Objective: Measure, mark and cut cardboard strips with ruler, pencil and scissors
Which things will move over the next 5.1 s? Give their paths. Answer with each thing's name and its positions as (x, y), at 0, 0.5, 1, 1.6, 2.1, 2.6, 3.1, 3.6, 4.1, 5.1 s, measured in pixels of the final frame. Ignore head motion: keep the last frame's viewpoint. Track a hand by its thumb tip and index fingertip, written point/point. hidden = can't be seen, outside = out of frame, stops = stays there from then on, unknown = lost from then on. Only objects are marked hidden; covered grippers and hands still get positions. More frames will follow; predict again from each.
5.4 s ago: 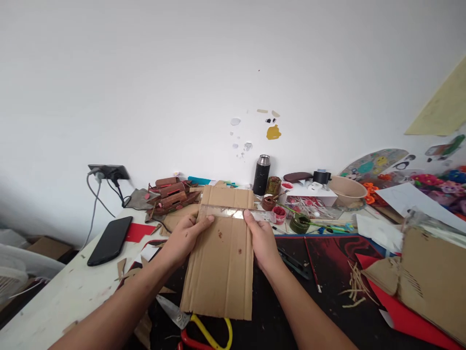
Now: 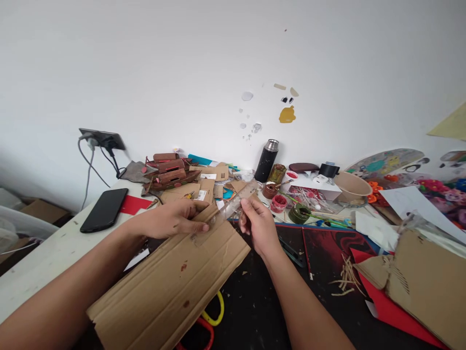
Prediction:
brown rectangular cardboard piece: hidden (177, 278) (179, 281) (180, 287) (177, 285) (175, 288) (175, 289) (173, 288) stops
right hand: (240, 197)/(242, 215) (228, 206)/(228, 216) (228, 205)/(229, 218) (231, 202)/(238, 223) (232, 201)/(237, 223) (230, 203)/(236, 223) (228, 204)/(234, 223) (229, 203)/(235, 222) stops

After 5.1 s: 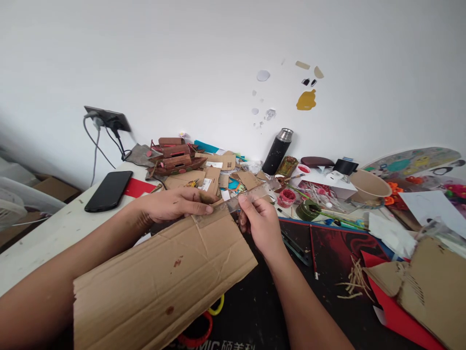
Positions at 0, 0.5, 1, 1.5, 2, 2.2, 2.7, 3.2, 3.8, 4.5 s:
right hand: (238, 193)/(240, 211) (238, 193)/(240, 211) (238, 193)/(239, 210) (238, 192)/(239, 208) (237, 193)/(239, 209) (237, 193)/(238, 208) (239, 192)/(238, 208) (247, 188)/(243, 214) (231, 198)/(237, 215) (229, 199)/(230, 210)

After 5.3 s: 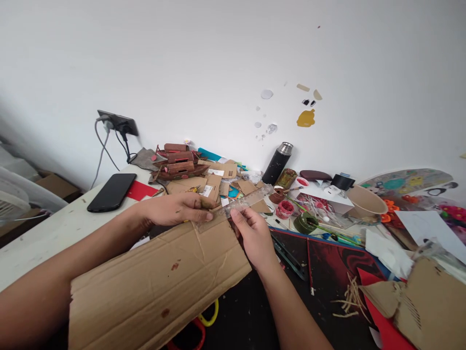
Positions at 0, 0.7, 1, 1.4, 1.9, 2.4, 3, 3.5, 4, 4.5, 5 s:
left hand: (216, 219)/(219, 228) (216, 221)/(225, 226) (216, 221)/(226, 225) (217, 220)/(227, 223) (217, 221)/(228, 221) (209, 235)/(227, 228) (208, 235)/(227, 227) (209, 237)/(227, 227) (209, 235)/(225, 226) (209, 234)/(226, 226) (208, 233)/(220, 229)
right hand: (230, 207)/(230, 220) (227, 210)/(226, 219) (226, 210)/(226, 220) (220, 214)/(224, 225) (221, 215)/(226, 227) (220, 215)/(224, 226) (222, 214)/(224, 225) (223, 212)/(224, 226) (218, 218)/(220, 223) (223, 212)/(224, 224) (226, 209)/(229, 227)

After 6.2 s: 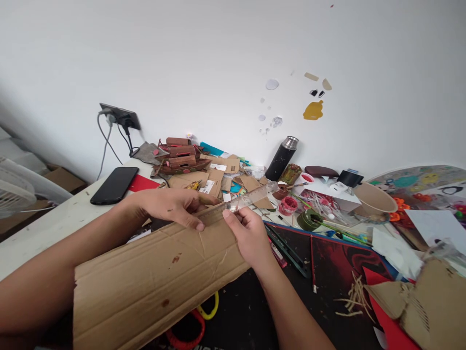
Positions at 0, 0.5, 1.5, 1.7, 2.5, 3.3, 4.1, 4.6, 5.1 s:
brown rectangular cardboard piece: (170, 274) (176, 266) (172, 271) (172, 272) (166, 273) (99, 219) (113, 188) (131, 205) (151, 223)
clear plastic ruler: (237, 202) (242, 201) (240, 202) (239, 203) (236, 203) (146, 122) (138, 91) (170, 124) (197, 152)
left hand: (205, 232)/(228, 218) (204, 227)/(213, 226) (210, 226)/(204, 235) (210, 227)/(204, 237) (203, 229)/(201, 239) (121, 167)/(131, 167) (124, 147)/(130, 150) unknown
right hand: (220, 210)/(226, 221) (229, 205)/(233, 217) (224, 208)/(233, 222) (225, 208)/(233, 222) (221, 209)/(223, 219) (202, 225)/(201, 232) (274, 222)/(276, 233) (325, 226)/(324, 237) (311, 258)/(309, 256)

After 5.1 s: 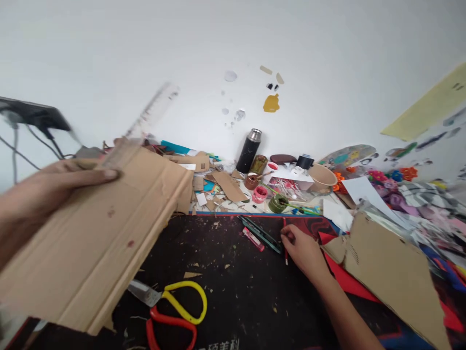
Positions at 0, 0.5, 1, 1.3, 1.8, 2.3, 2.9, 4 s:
brown rectangular cardboard piece: (110, 251) (142, 264) (146, 273) (148, 279) (146, 285) (143, 286) (144, 286) (150, 299)
clear plastic ruler: (157, 158) (191, 182) (200, 195) (205, 202) (209, 207) (210, 209) (212, 207) (210, 213)
red pencil with eraser: (285, 241) (270, 244) (246, 230) (221, 226) (217, 241) (211, 247) (204, 252) (220, 237)
right hand: (282, 236)/(281, 235) (271, 234)/(265, 230) (231, 218)/(229, 237) (201, 215)/(189, 226) (192, 230)/(188, 247) (188, 236)/(177, 246) (186, 248)/(173, 253) (201, 223)/(192, 241)

